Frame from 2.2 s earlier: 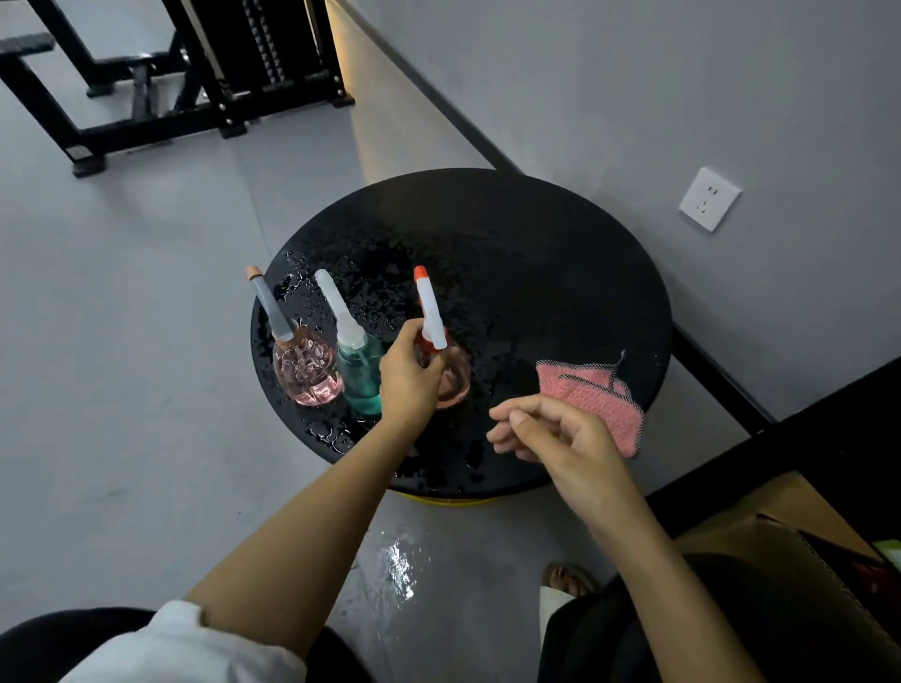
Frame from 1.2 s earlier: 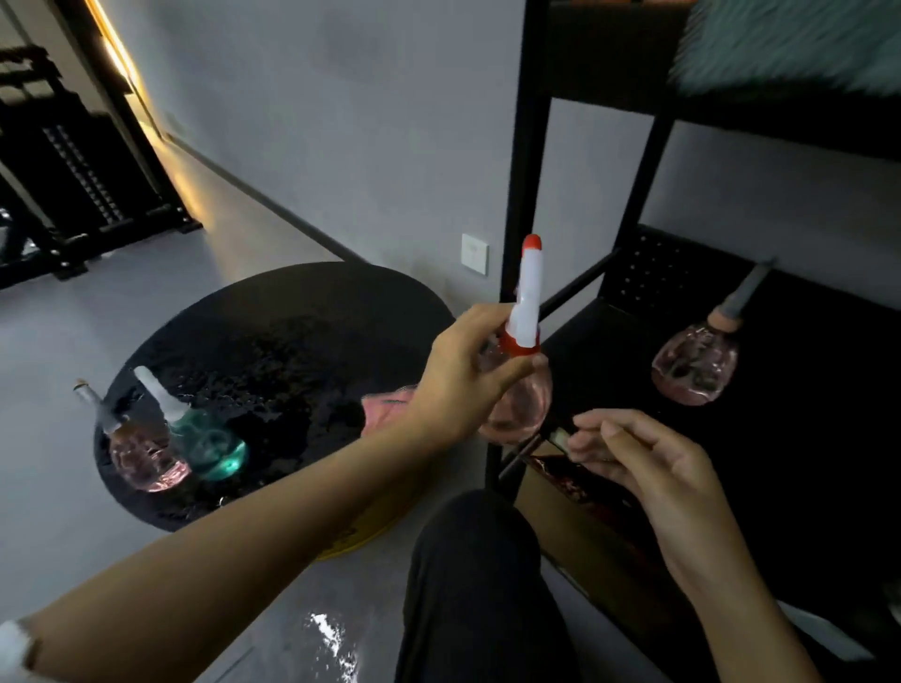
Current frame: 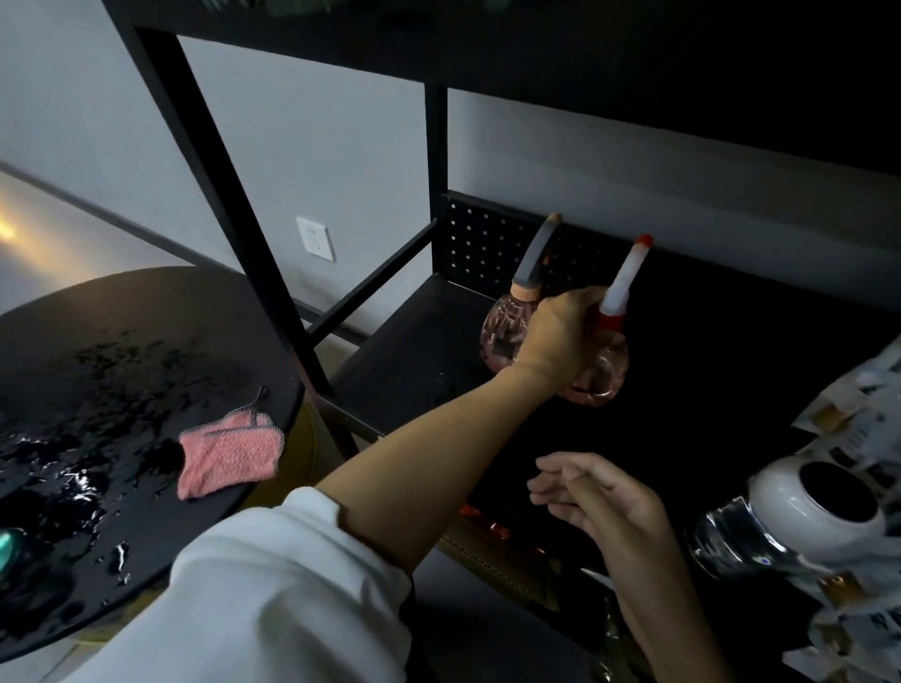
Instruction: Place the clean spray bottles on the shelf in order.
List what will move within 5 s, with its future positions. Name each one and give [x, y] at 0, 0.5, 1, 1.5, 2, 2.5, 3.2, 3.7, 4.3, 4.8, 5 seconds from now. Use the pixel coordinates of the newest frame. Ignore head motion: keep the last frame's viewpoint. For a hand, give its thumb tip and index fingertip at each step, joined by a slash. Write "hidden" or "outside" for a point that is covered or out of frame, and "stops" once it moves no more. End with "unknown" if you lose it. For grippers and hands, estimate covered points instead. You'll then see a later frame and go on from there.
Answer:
green spray bottle with white nozzle: [4, 549] [4, 549] [4, 549] [4, 549] [4, 549] outside [45, 463] [303, 406] [466, 380] [480, 381] [479, 380]
left hand: [608, 336]/[608, 300] [585, 337]/[577, 299] [293, 373]/[317, 370] [14, 496]/[38, 489] outside outside outside [281, 392]/[264, 356] [480, 357]/[465, 319] [493, 360]/[478, 319] [492, 363]/[476, 316]
right hand: [565, 471]/[536, 469] [548, 454]/[515, 453] [371, 435]/[335, 441] [88, 505]/[36, 529] outside outside [108, 472]/[62, 488] [349, 458]/[315, 463] [480, 471]/[447, 473] [479, 472]/[446, 473] [464, 474]/[432, 474]

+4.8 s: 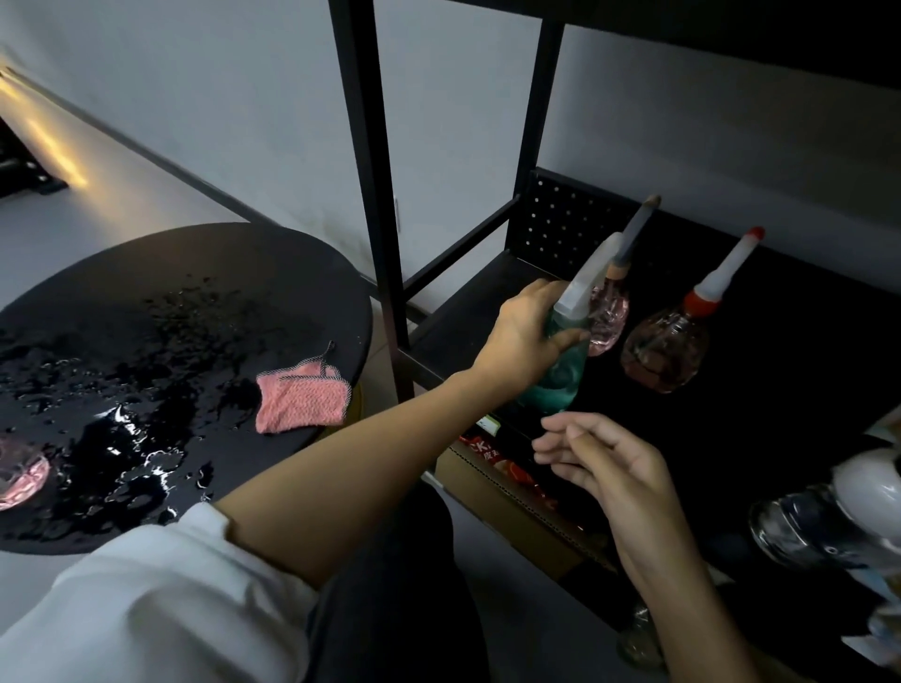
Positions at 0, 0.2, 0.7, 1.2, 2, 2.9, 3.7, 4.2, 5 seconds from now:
pink spray bottle with grey nozzle: [18, 472] [18, 472] [18, 472] [18, 472] [19, 459] [42, 460] [348, 365] [541, 387] [651, 403]
left hand: [583, 329]/[570, 290] [581, 332]/[568, 287] [458, 324]/[464, 323] [208, 386]/[226, 402] outside outside [306, 334]/[307, 312] [568, 363]/[565, 335] [722, 384]/[709, 363]
right hand: [570, 427]/[541, 424] [557, 427]/[527, 424] [477, 393]/[447, 392] [288, 384]/[257, 389] [91, 474]/[50, 490] [128, 450]/[86, 464] [399, 411]/[364, 415] [639, 452]/[600, 447] [741, 487]/[703, 475]

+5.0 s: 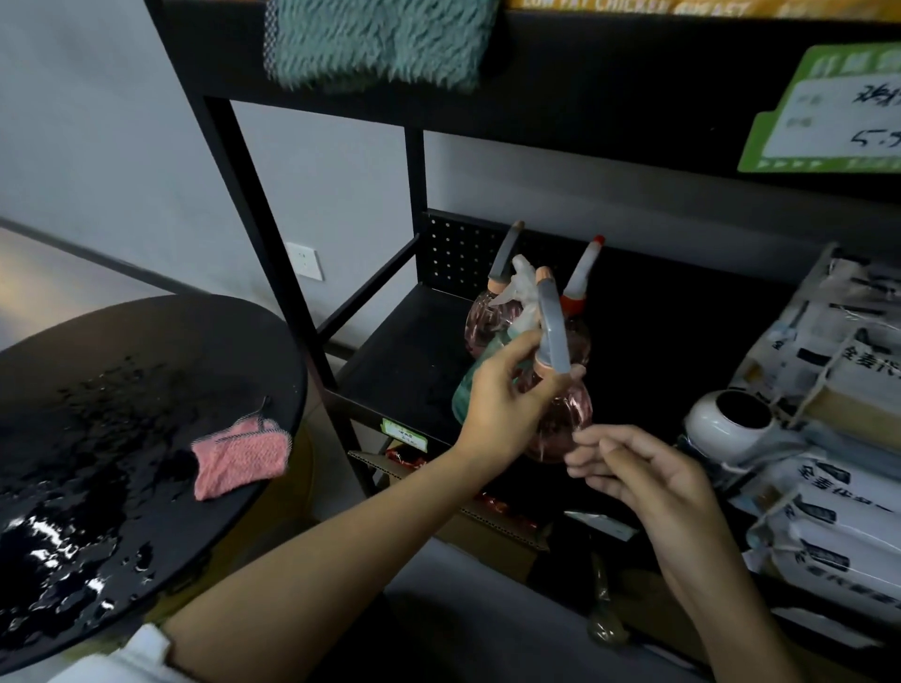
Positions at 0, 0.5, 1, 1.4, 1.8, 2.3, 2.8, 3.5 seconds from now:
pink spray bottle with grey nozzle: [555, 394] [495, 396] [473, 402] [512, 396] [553, 378] [554, 379] [541, 380] [524, 379]
left hand: [575, 364]/[565, 350] [513, 358]/[507, 334] [500, 365]/[492, 336] [530, 371]/[519, 341] [570, 353]/[560, 326] [569, 361]/[560, 328] [487, 382]/[456, 341] [478, 393]/[474, 341]
right hand: [603, 444]/[572, 441] [582, 433]/[553, 432] [572, 430]/[542, 431] [591, 437]/[563, 436] [599, 438]/[570, 436] [579, 417]/[575, 399] [524, 422]/[565, 367] [515, 420]/[553, 369]

